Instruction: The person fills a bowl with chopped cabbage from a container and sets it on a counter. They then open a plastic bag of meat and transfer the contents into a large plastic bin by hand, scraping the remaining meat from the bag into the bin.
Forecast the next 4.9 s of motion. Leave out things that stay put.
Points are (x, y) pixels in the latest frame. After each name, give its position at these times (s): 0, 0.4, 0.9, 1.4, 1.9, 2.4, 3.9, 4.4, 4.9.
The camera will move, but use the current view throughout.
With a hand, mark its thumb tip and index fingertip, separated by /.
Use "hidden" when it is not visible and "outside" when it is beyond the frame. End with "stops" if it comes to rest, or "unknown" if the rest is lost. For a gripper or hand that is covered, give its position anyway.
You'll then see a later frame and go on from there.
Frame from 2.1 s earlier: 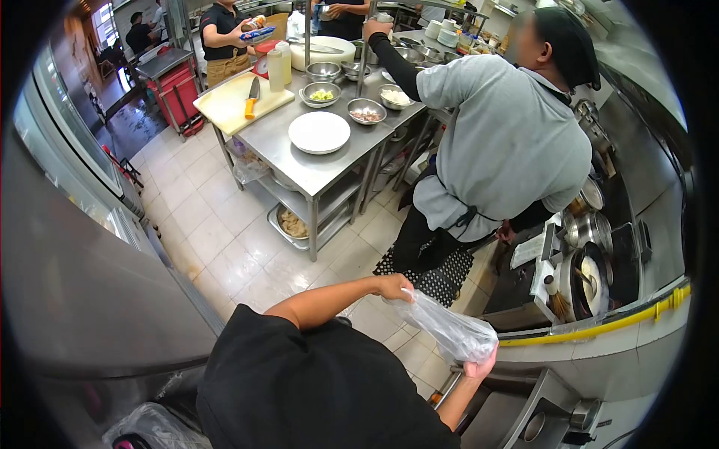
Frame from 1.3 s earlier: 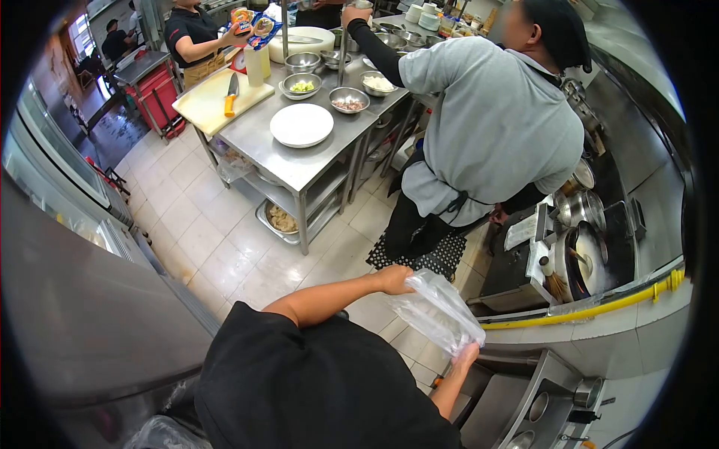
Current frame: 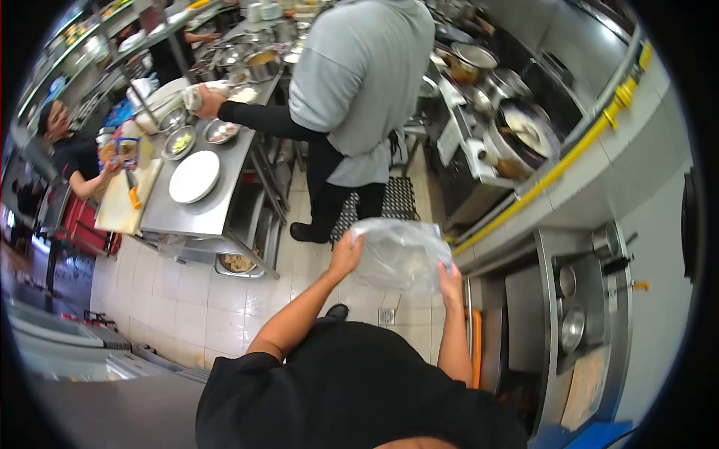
clear plastic zip bag: (399, 256) (394, 274) (432, 265) (508, 308) (567, 357) (564, 426) (576, 410) (581, 403) (584, 396)
large translucent plastic tub: (584, 387) (584, 387) (584, 387) (584, 387) (584, 387) (584, 387) (584, 387) (598, 375) (596, 372)
marinated raw meat pieces: (584, 387) (584, 387) (584, 387) (584, 387) (584, 387) (584, 387) (584, 387) (597, 375) (596, 371)
left hand: (361, 236)/(359, 233) (341, 240)/(346, 244) (385, 242)/(385, 243) (504, 261)/(502, 268) (571, 305)/(573, 309) (575, 394)/(571, 405) (590, 375)/(590, 380) (597, 372)/(595, 377) (603, 369)/(600, 373)
right hand: (437, 264)/(441, 259) (450, 285)/(440, 283) (491, 282)/(492, 273) (511, 345)/(524, 339) (557, 406)/(567, 397) outside (587, 425)/(586, 425) (582, 425)/(582, 425) (581, 418)/(582, 417)

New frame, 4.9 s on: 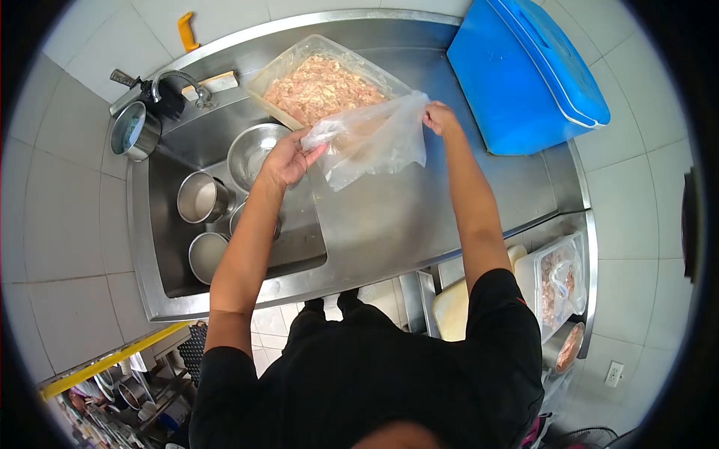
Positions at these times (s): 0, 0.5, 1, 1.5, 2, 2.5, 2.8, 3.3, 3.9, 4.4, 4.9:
clear plastic zip bag: (372, 138) (372, 130) (369, 126) (357, 130) (356, 129) (353, 151) (393, 194) (460, 350) (501, 437) (519, 439) (528, 417)
large translucent plastic tub: (331, 99) (331, 98) (328, 98) (327, 99) (327, 98) (329, 117) (368, 138) (512, 265) (577, 396) (585, 396) (598, 367)
marinated raw meat pieces: (329, 99) (329, 100) (325, 99) (324, 99) (324, 98) (327, 117) (368, 138) (513, 267) (572, 402) (561, 409) (551, 388)
left hand: (308, 130)/(319, 133) (311, 127)/(316, 135) (320, 125)/(316, 142) (307, 128)/(304, 143) (303, 126)/(293, 127) (300, 144)/(298, 145) (320, 175)/(322, 166) (422, 291)/(431, 268) (517, 401)/(541, 374) (539, 404)/(571, 368) (550, 376)/(575, 345)
right hand: (422, 106)/(422, 103) (410, 89)/(406, 90) (402, 80)/(399, 80) (388, 92)/(394, 81) (381, 90)/(380, 82) (393, 101)/(395, 100) (454, 150)/(457, 141) (546, 364)/(545, 351) outside outside outside/(555, 446)

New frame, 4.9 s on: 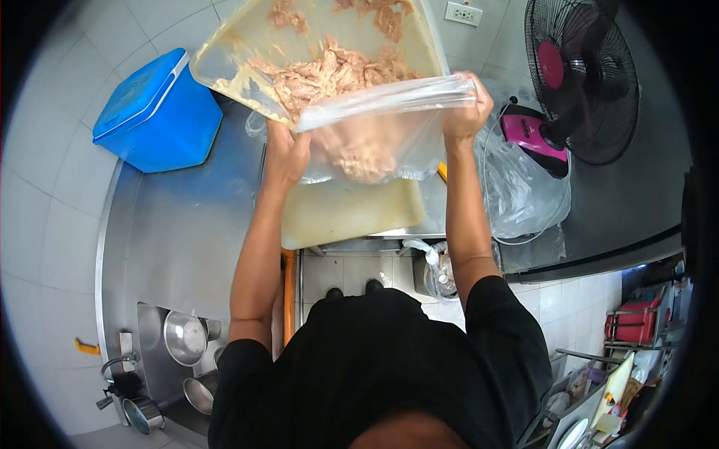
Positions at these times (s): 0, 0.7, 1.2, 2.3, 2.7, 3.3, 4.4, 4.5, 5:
clear plastic zip bag: (376, 132) (371, 140) (370, 166) (383, 199) (376, 193) (384, 195) (374, 199) stops
large translucent plastic tub: (326, 58) (328, 65) (338, 97) (404, 109) (367, 105) (363, 115) (362, 105) stops
marinated raw meat pieces: (348, 110) (359, 146) (364, 156) (375, 203) (366, 203) (379, 204) (371, 207) stops
left hand: (312, 119)/(291, 96) (309, 127)/(299, 106) (314, 154)/(302, 141) (345, 183)/(324, 156) (330, 173)/(307, 148) (330, 169)/(306, 147) (320, 159)/(312, 147) stops
right hand: (464, 84)/(452, 82) (453, 88)/(441, 91) (445, 116)/(439, 126) (458, 147)/(448, 135) (450, 131)/(439, 129) (444, 134)/(443, 136) (391, 117)/(388, 104) (382, 104)/(375, 92) (367, 110)/(369, 102)

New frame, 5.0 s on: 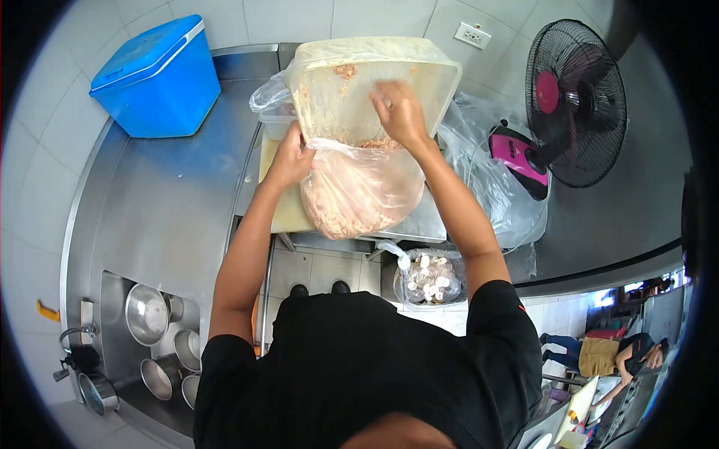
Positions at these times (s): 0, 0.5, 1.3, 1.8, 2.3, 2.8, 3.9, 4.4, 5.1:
clear plastic zip bag: (359, 189) (359, 189) (360, 189) (357, 190) (361, 191) (359, 195) (362, 201) stops
left hand: (314, 141)/(313, 125) (316, 146)/(312, 116) (315, 146)/(313, 115) (310, 149)/(309, 115) (314, 151)/(314, 123) (316, 159)/(316, 131) (302, 173)/(313, 135) (301, 171)/(310, 135) (318, 151)/(316, 136)
right hand: (372, 103)/(375, 96) (343, 108)/(340, 99) (349, 85)/(343, 77) (311, 119)/(309, 111) (334, 101)/(340, 100) (335, 146)/(332, 139) (334, 163)/(333, 160) (326, 149)/(331, 147) (348, 99)/(346, 91)

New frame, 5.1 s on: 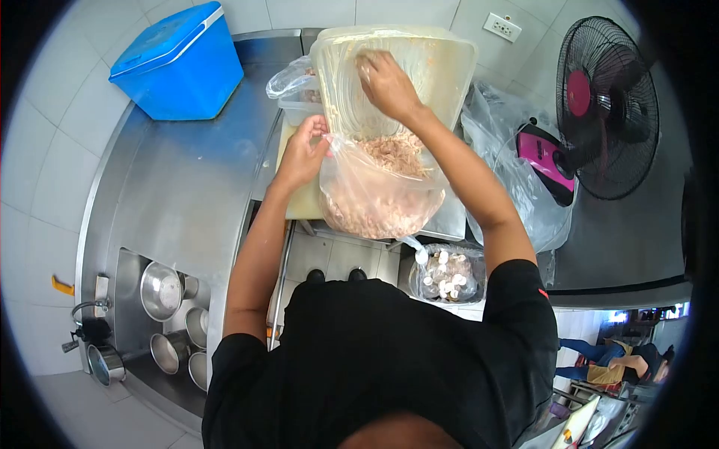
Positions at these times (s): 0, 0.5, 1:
right hand: (366, 88)/(364, 79) (346, 135)/(341, 131) (364, 75)/(353, 59)

